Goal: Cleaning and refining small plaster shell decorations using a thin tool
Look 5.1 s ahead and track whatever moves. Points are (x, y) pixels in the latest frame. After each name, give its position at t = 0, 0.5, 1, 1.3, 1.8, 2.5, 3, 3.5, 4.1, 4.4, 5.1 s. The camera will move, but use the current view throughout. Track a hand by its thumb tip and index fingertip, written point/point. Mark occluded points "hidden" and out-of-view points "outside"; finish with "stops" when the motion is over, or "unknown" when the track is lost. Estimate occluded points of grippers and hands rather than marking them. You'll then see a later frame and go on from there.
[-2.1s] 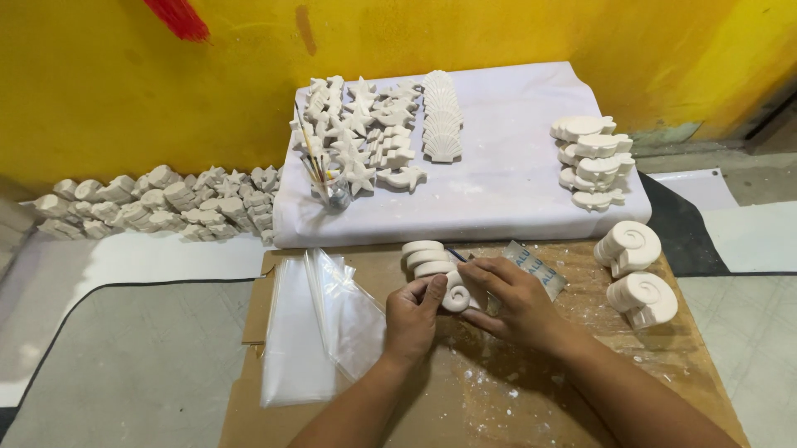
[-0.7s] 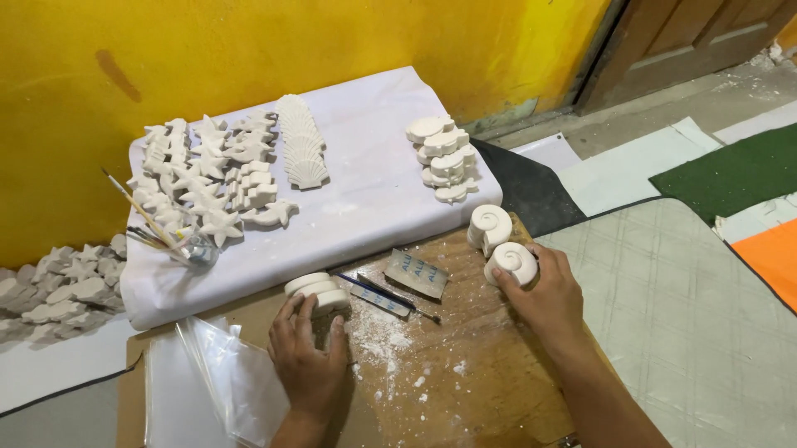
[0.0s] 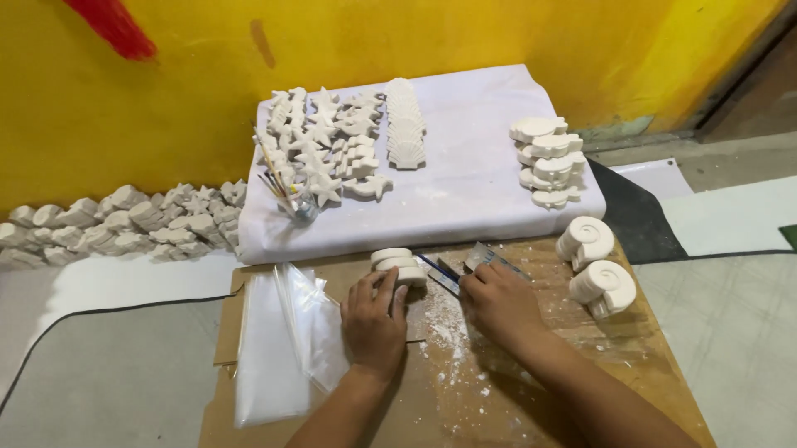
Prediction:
white plaster spiral shell: (408, 276) (428, 284) (447, 291) (450, 291) (451, 281) (419, 280) (413, 280) (409, 289) (419, 295) (423, 291) (414, 305)
thin blue paintbrush: (441, 271) (465, 265) (463, 271) (461, 271) (461, 271) (461, 271) (457, 269) (463, 254) (475, 301) stops
flat grey scraping strip: (443, 283) (443, 283) (443, 283) (443, 283) (443, 283) (443, 283) (452, 277) (455, 250) (459, 254) (437, 270) (400, 302)
left hand: (403, 289)/(393, 268) (428, 299)/(413, 277) (442, 293)/(444, 291) (435, 300)/(440, 287) (432, 295)/(433, 274) (403, 270)/(420, 268) (419, 279)/(417, 269) (417, 278)/(413, 274) (395, 282)/(423, 273) (394, 273)/(424, 260) (375, 280)/(422, 277)
right hand: (464, 291)/(465, 290) (480, 279)/(476, 270) (480, 271)/(483, 260) (460, 304)/(454, 293) (466, 290)/(462, 279) (507, 264)/(519, 261) (478, 280)/(484, 270) (499, 260)/(495, 249) (496, 269)/(491, 250) (461, 294)/(466, 258) (437, 332)/(421, 309)

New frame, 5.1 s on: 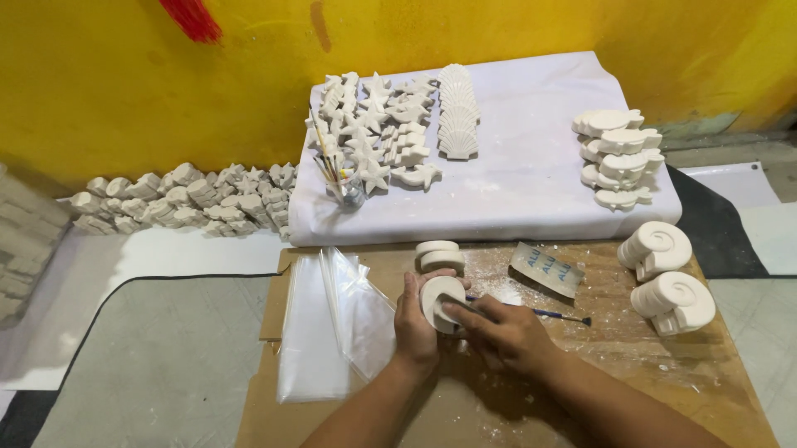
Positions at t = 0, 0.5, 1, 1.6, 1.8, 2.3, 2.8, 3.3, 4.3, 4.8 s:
white plaster spiral shell: (443, 302) (445, 307) (450, 309) (453, 310) (452, 313) (454, 316) (454, 308) (461, 292) (445, 299) (445, 298)
flat grey scraping strip: (452, 307) (466, 298) (462, 319) (466, 321) (474, 307) (467, 324) (464, 327) (472, 298) (464, 309) (458, 313)
left hand: (404, 275)/(453, 274) (415, 276)/(458, 275) (428, 275)/(464, 283) (438, 273)/(469, 284) (440, 273)/(469, 283) (447, 285)/(475, 295) (443, 274)/(472, 286) (438, 274)/(461, 289) (422, 284)/(459, 275) (415, 273)/(463, 281)
right hand: (467, 332)/(451, 308) (475, 316)/(461, 296) (470, 344)/(451, 321) (470, 343)/(454, 318) (484, 315)/(467, 300) (479, 335)/(457, 317) (480, 339)/(463, 318) (483, 313)/(470, 292) (478, 319)/(464, 300) (471, 329)/(456, 306)

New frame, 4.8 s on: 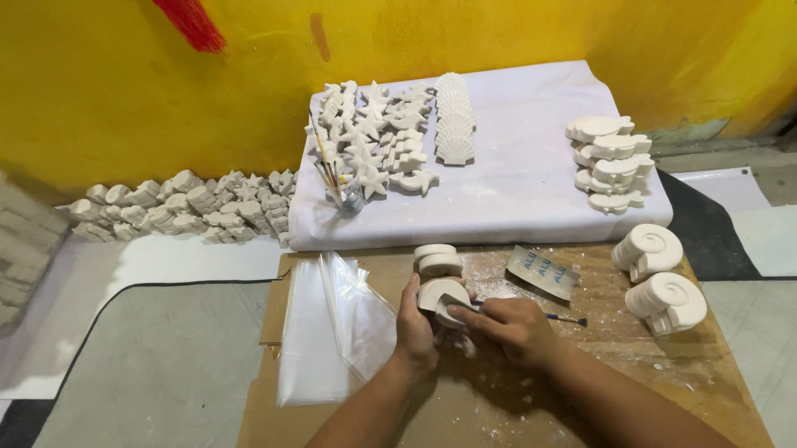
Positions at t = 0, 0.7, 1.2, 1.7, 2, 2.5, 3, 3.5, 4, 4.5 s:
flat grey scraping strip: (455, 306) (460, 294) (452, 311) (462, 291) (463, 291) (455, 308) (456, 305) (465, 289) (453, 317) (462, 295)
left hand: (413, 276)/(461, 284) (405, 277)/(460, 287) (420, 287)/(463, 289) (428, 278)/(464, 280) (430, 292)/(459, 307) (416, 274)/(466, 273) (427, 286)/(460, 293) (424, 273)/(463, 291) (421, 286)/(466, 284) (418, 278)/(457, 289)
right hand: (469, 330)/(454, 307) (475, 316)/(463, 294) (472, 332)/(454, 314) (475, 314)/(462, 293) (478, 313)/(466, 292) (470, 335)/(455, 312) (470, 330)/(458, 307) (480, 311)/(468, 293) (467, 350)/(450, 321) (479, 314)/(464, 295)

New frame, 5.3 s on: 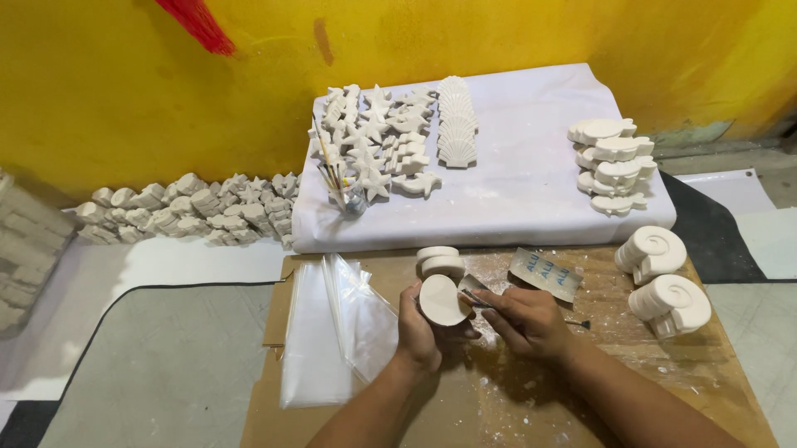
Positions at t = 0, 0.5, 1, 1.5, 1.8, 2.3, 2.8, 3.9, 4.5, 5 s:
flat grey scraping strip: (474, 289) (456, 306) (451, 329) (460, 309) (463, 299) (454, 329) (465, 296) (452, 314) (454, 310) (460, 298)
left hand: (419, 282)/(459, 288) (418, 281)/(463, 286) (425, 284)/(459, 285) (428, 284)/(460, 286) (430, 284)/(455, 289) (431, 283)/(460, 293) (430, 284)/(452, 286) (426, 286)/(462, 294) (417, 292)/(445, 279) (414, 291)/(441, 275)
right hand: (488, 314)/(479, 291) (473, 331)/(459, 310) (476, 344)/(452, 330) (476, 330)/(462, 312) (480, 322)/(466, 301) (479, 348)/(453, 332) (480, 317)/(468, 298) (468, 340)/(453, 319) (467, 339)/(456, 317) (472, 323)/(462, 303)

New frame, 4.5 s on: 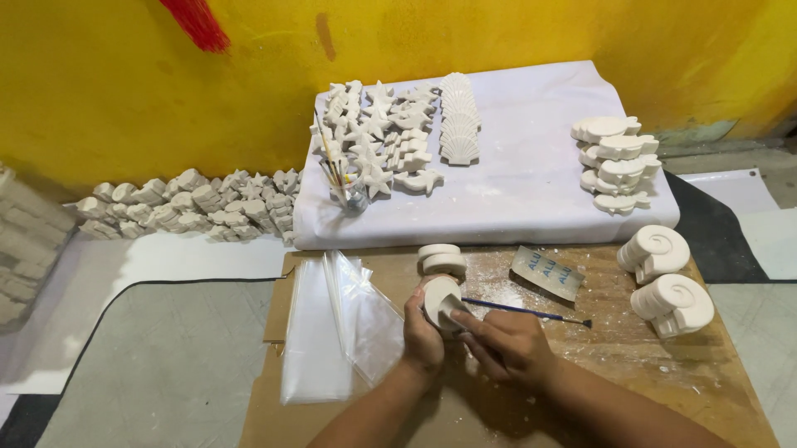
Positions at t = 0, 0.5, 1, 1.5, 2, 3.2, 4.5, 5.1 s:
white plaster spiral shell: (442, 301) (439, 296) (443, 296) (438, 295) (439, 295) (455, 310) (460, 315) (452, 303)
flat grey scraping strip: (455, 309) (461, 298) (453, 315) (469, 290) (473, 292) (459, 310) (478, 278) (505, 255)
left hand: (418, 290)/(445, 278) (414, 290)/(442, 273) (416, 293)/(444, 272) (414, 292)/(443, 273) (415, 293)/(444, 273) (428, 282)/(470, 284) (443, 281)/(474, 309) (431, 280)/(474, 278)
right hand: (467, 338)/(456, 316) (473, 322)/(462, 302) (469, 342)/(454, 320) (479, 317)/(471, 296) (485, 320)/(478, 298) (475, 329)/(462, 313) (489, 303)/(482, 283) (510, 271)/(521, 264)

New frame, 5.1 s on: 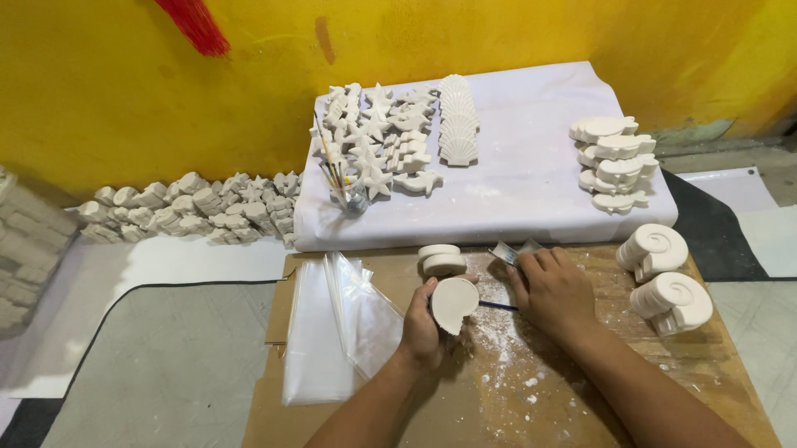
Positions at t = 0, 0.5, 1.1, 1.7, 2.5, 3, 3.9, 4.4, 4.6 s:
white plaster spiral shell: (453, 302) (445, 286) (440, 278) (441, 278) (444, 278) (442, 278) (444, 279) (448, 283) (449, 284)
thin blue paintbrush: (503, 306) (483, 304) (493, 269) (544, 289) (545, 300) (548, 323) (547, 322) (534, 330) (544, 320)
flat grey scraping strip: (506, 254) (498, 273) stops
left hand: (432, 280)/(475, 277) (417, 279)/(451, 255) (412, 281)/(440, 264) (416, 282)/(446, 269) (417, 283)/(440, 264) stops
right hand: (510, 270)/(521, 264) (492, 310)/(494, 295) (503, 281)/(507, 278) (522, 283)/(534, 276) (496, 289)/(493, 287) (496, 306)/(491, 312) (501, 304)/(493, 308) (491, 316)/(486, 325) (503, 301)/(495, 303)

